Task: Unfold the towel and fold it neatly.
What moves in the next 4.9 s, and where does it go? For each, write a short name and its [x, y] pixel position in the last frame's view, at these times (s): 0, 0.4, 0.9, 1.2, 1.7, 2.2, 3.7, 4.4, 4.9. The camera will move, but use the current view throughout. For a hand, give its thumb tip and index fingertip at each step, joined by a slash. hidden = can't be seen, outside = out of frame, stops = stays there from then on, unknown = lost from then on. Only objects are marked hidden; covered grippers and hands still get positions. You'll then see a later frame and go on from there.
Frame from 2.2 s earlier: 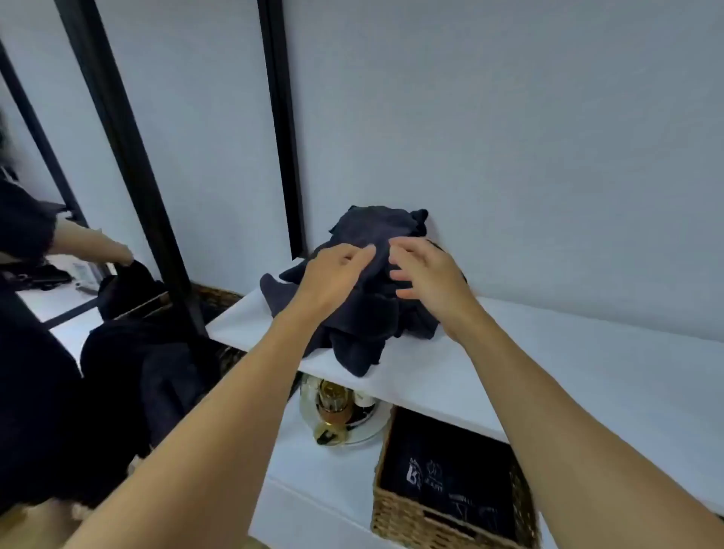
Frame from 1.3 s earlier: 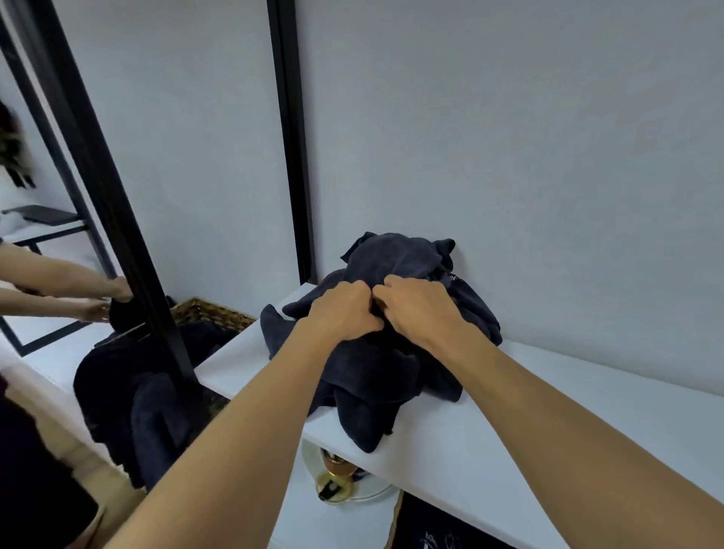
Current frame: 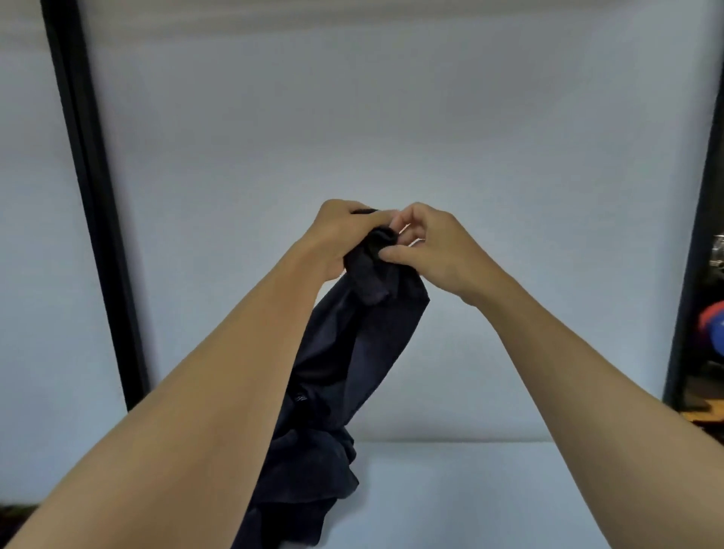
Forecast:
navy towel with white logo: [351, 340] [390, 296] [403, 279] [446, 262] [492, 199] [510, 194] [478, 548] outside outside
left hand: [397, 221]/[391, 228] [361, 247]/[375, 235] [335, 212]/[327, 215] [360, 163]/[365, 155] [395, 61]/[405, 49] outside [385, 440]/[378, 448] outside outside
right hand: [380, 251]/[390, 235] [433, 216]/[430, 216] [536, 218]/[521, 218] [601, 147]/[590, 157] [625, 50]/[621, 44] outside [543, 442]/[547, 437] outside outside

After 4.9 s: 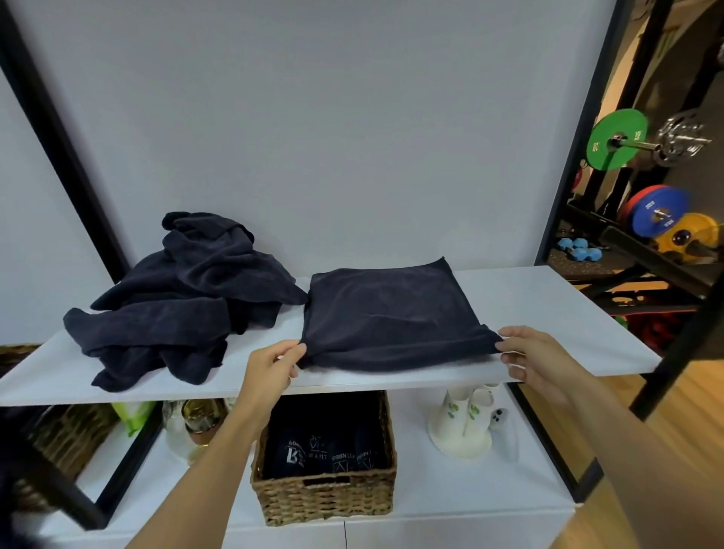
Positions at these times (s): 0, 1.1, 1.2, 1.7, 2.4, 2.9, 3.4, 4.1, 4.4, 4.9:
navy towel with white logo: [393, 319] [405, 229] [409, 217] [411, 163] [410, 327] [400, 324] stops
left hand: [301, 348]/[308, 351] [302, 92]/[301, 79] [302, 89]/[298, 82] [300, 110]/[296, 95] [296, 308]/[304, 308] [317, 288]/[311, 282] [370, 320]/[356, 299] [431, 389]/[422, 362] [384, 396]/[401, 381] [373, 348]/[379, 345]
right hand: [498, 348]/[495, 339] [514, 75]/[518, 61] [512, 77]/[509, 65] [543, 81]/[538, 74] [509, 288]/[506, 288] [460, 280]/[462, 277] [429, 286]/[430, 286] [459, 345]/[468, 329] [460, 358]/[475, 330] [451, 350]/[439, 339]

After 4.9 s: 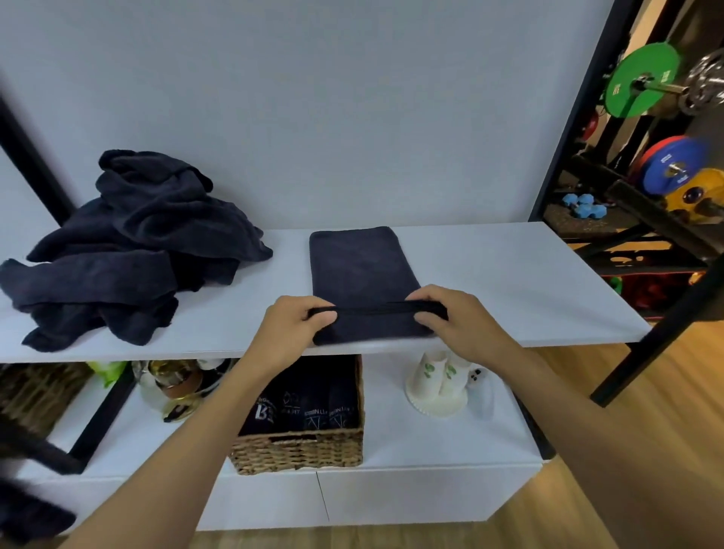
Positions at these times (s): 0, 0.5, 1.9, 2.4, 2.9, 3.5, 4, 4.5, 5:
navy towel with white logo: [364, 285] [382, 279] [361, 230] [357, 214] [347, 209] [340, 193] [392, 186] [522, 206] [538, 198]
left hand: [331, 311]/[339, 308] [346, 336]/[338, 326] [327, 261]/[323, 263] [323, 238]/[321, 239] [324, 228]/[326, 235] [337, 223]/[332, 220] [381, 201]/[375, 213] [519, 201]/[509, 209] [524, 196]/[506, 214]
right hand: [419, 315]/[406, 302] [415, 341]/[413, 320] [388, 272]/[388, 260] [386, 235]/[388, 234] [376, 234]/[373, 228] [356, 230]/[356, 212] [408, 214]/[413, 208] [528, 209]/[537, 207] [541, 210]/[539, 200]

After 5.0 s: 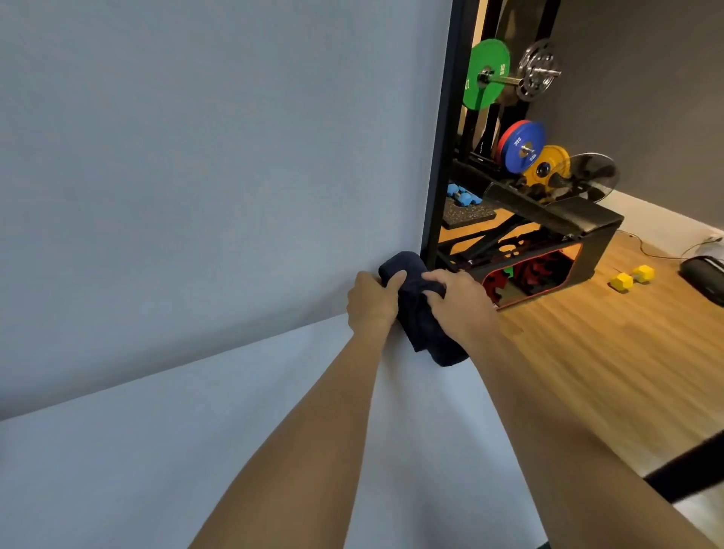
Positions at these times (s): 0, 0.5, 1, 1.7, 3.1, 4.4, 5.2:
navy towel with white logo: hidden hidden outside hidden [49, 366] outside outside
left hand: [403, 269]/[387, 290] [234, 307]/[236, 321] outside unknown
right hand: [428, 289]/[423, 271] [238, 310]/[222, 280] outside unknown

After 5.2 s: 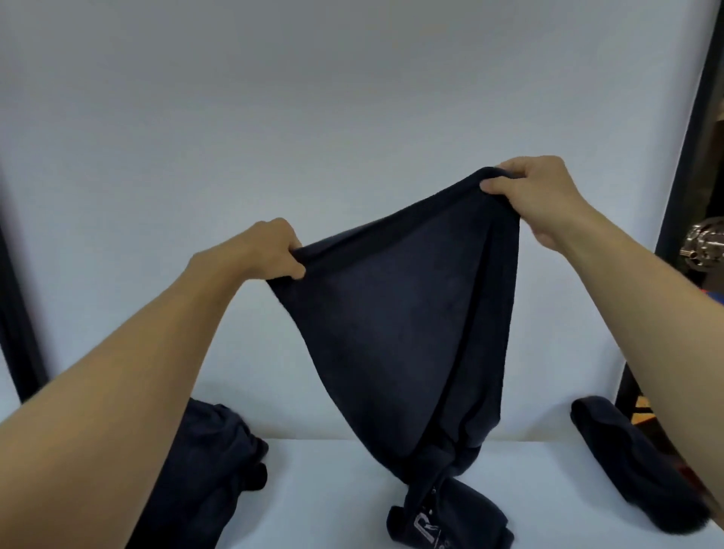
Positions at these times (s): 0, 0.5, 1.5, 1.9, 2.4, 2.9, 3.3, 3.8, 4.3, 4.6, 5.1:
navy towel with white logo: [413, 334] [406, 207] outside outside outside [400, 483] [395, 384] outside [409, 506] [397, 506] [412, 529]
left hand: [293, 274]/[288, 279] outside [158, 425]/[135, 466] [257, 483]/[256, 500] [304, 468]/[290, 464] [307, 370]/[305, 359] [281, 352]/[282, 339] [282, 493]/[303, 489] [330, 441]/[332, 425] [371, 476]/[357, 441] [298, 499]/[328, 489]
right hand: [482, 187]/[480, 178] [560, 4]/outside [583, 460]/[589, 473] [492, 510]/[495, 516] [463, 475]/[480, 480] [483, 358]/[487, 359] [554, 341]/[559, 339] [548, 519]/[551, 526] [480, 449]/[483, 427] [426, 462]/[427, 439] [492, 534]/[499, 501]

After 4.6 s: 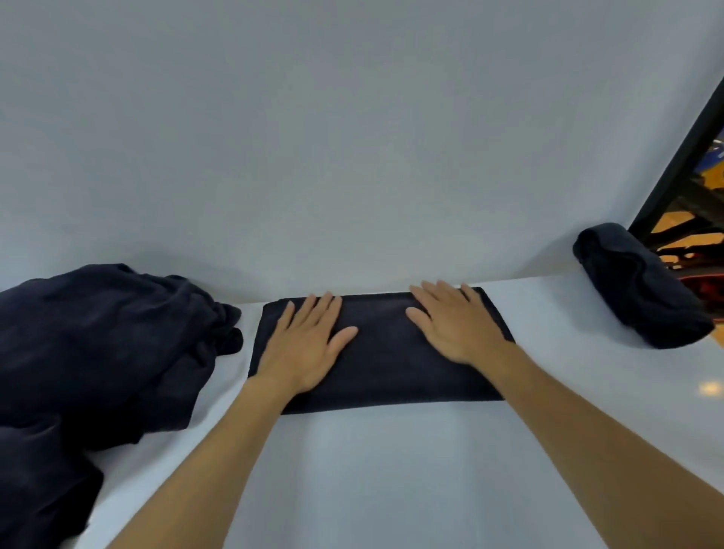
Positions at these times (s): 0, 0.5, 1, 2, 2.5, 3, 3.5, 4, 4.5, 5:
navy towel with white logo: [382, 351] [396, 372] [390, 449] [384, 436] [385, 413] [385, 388] [387, 368] [386, 344] [386, 329] [375, 310]
left hand: [352, 329]/[336, 297] [274, 359]/[307, 346] outside/[364, 534] [328, 530]/[332, 494] [320, 436]/[329, 430] [327, 436]/[337, 414] [333, 382]/[328, 386] [326, 337]/[337, 335] [351, 326]/[340, 321] [354, 286]/[344, 290]
right hand: [411, 309]/[412, 286] [479, 368]/[488, 338] outside/[470, 497] [444, 536]/[446, 500] [442, 437]/[437, 428] [442, 425]/[436, 419] [436, 414]/[438, 380] [436, 330]/[434, 328] [422, 316]/[421, 319] [405, 319]/[401, 291]

